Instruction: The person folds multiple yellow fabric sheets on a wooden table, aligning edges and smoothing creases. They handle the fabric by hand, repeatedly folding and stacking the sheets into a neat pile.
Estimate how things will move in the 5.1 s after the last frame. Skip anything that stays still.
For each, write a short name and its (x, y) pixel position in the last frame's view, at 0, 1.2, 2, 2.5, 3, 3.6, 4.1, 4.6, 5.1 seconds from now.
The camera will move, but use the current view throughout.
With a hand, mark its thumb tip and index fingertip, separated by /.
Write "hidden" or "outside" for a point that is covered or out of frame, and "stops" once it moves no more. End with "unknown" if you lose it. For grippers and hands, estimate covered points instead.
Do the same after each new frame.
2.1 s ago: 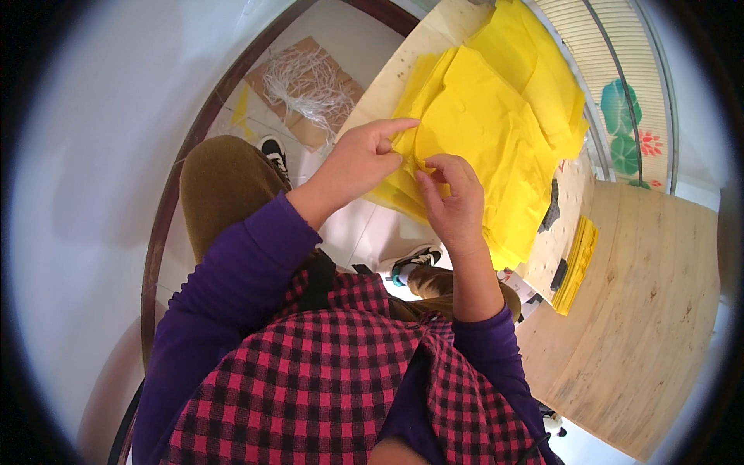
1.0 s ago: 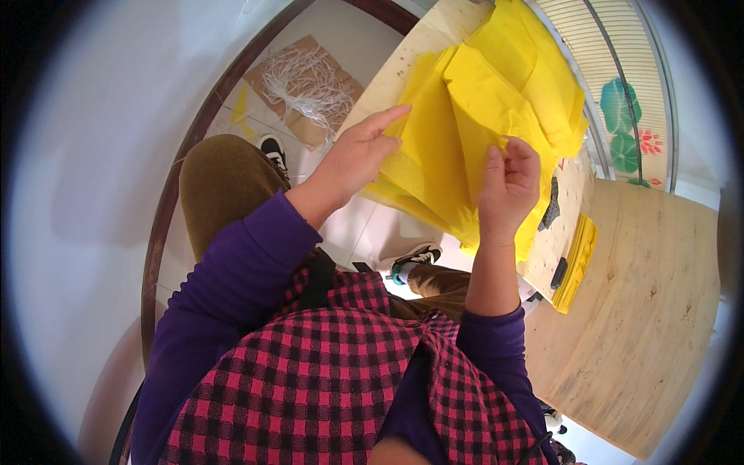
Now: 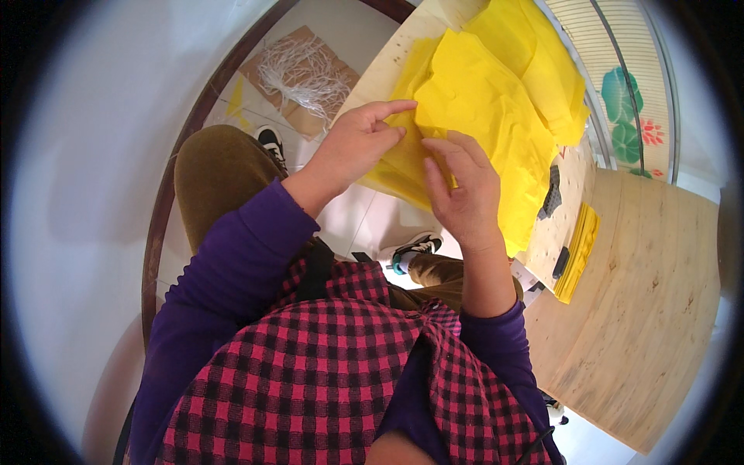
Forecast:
left hand: (402, 131)/(414, 107) (399, 127)/(397, 93) (402, 132)/(406, 98) (390, 137)/(414, 113) (403, 131)/(410, 120) (403, 133)/(407, 120) (399, 134)/(400, 93) (397, 136)/(403, 110) (391, 137)/(397, 120)
right hand: (428, 167)/(432, 144) (430, 155)/(450, 127) (443, 151)/(452, 147) (486, 144)/(496, 142) (438, 151)/(446, 145) (400, 169)/(418, 149) (538, 141)/(537, 142) (451, 127)/(458, 117) (416, 136)/(424, 125)

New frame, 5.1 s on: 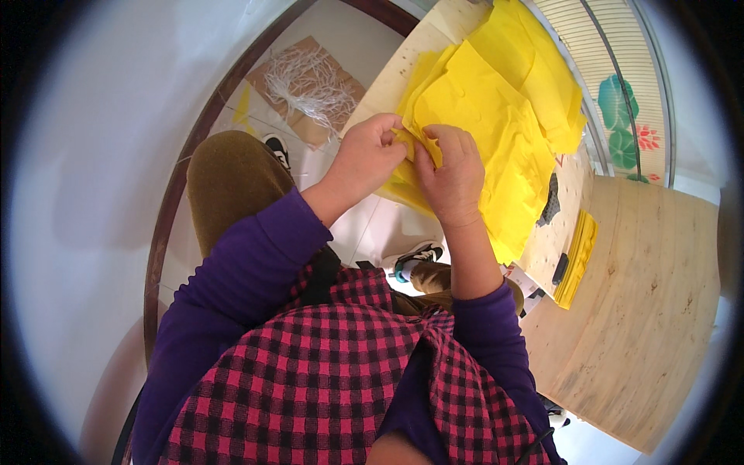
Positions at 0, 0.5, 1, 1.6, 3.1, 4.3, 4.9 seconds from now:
left hand: (397, 146)/(403, 130) (397, 147)/(401, 132) (403, 136)/(403, 140) (400, 142)/(396, 149) stops
right hand: (422, 145)/(429, 135) (437, 151)/(438, 142) (431, 156)/(434, 149) (435, 150)/(439, 145) (431, 155)/(430, 147) (438, 155)/(443, 148) (423, 161)/(427, 152)

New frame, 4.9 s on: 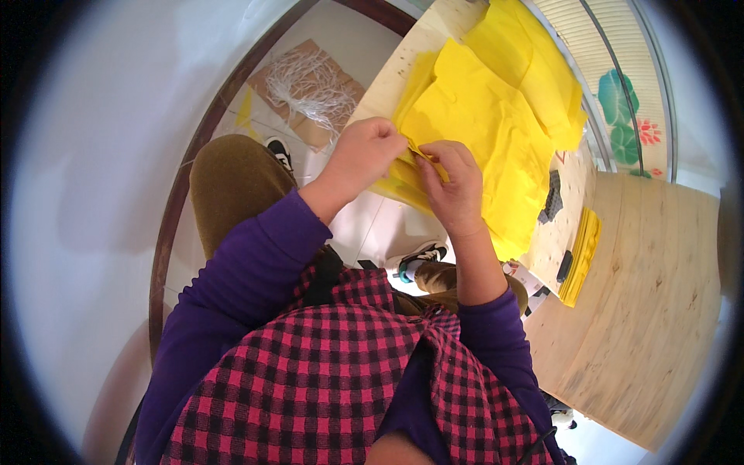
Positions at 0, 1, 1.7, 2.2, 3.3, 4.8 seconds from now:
bunch of yellow fabric sheets: (488, 135) (507, 160) (521, 159) (496, 158) (493, 161) (497, 166)
left hand: (404, 141)/(396, 152) (444, 121)/(425, 133) (474, 85)/(460, 95) (391, 105)/(383, 113) (375, 127)/(369, 132) (376, 123)/(368, 130)
right hand: (422, 161)/(426, 151) (433, 209)/(411, 188) (534, 220)/(514, 196) (537, 237)/(524, 225) (521, 233)/(527, 225) (519, 239)/(522, 235)

